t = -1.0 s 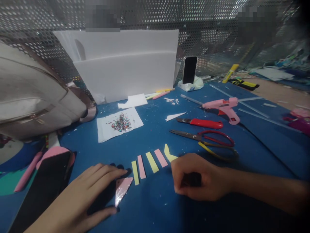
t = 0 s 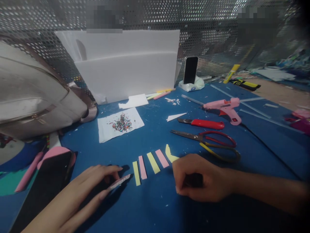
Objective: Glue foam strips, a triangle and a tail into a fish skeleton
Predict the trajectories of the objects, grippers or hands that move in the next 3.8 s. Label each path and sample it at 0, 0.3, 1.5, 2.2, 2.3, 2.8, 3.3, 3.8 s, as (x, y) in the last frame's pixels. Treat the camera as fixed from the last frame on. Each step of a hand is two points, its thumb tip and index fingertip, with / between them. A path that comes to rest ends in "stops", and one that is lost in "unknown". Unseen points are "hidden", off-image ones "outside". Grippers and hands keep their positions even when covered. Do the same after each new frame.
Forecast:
pink and white foam triangle: (123, 189) (123, 190) (116, 190) (122, 178) (122, 179) (101, 167) (124, 181) (123, 179)
right hand: (182, 198)/(182, 195) (182, 198)/(182, 196) (183, 199)/(183, 197) (184, 200)/(184, 198) (184, 200)/(184, 197) (182, 198)/(183, 196) (184, 200)/(183, 197) (191, 219)/(192, 213)

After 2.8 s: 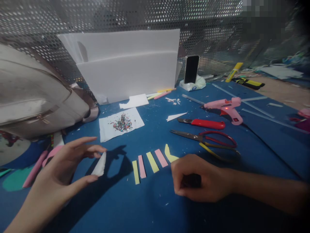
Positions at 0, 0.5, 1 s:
pink and white foam triangle: (100, 166) (123, 179) (122, 177)
left hand: (101, 170)/(96, 140) (122, 184)/(123, 156) (121, 180)/(120, 149)
right hand: (179, 198)/(180, 196) (180, 199)/(180, 197) (186, 218)/(188, 212)

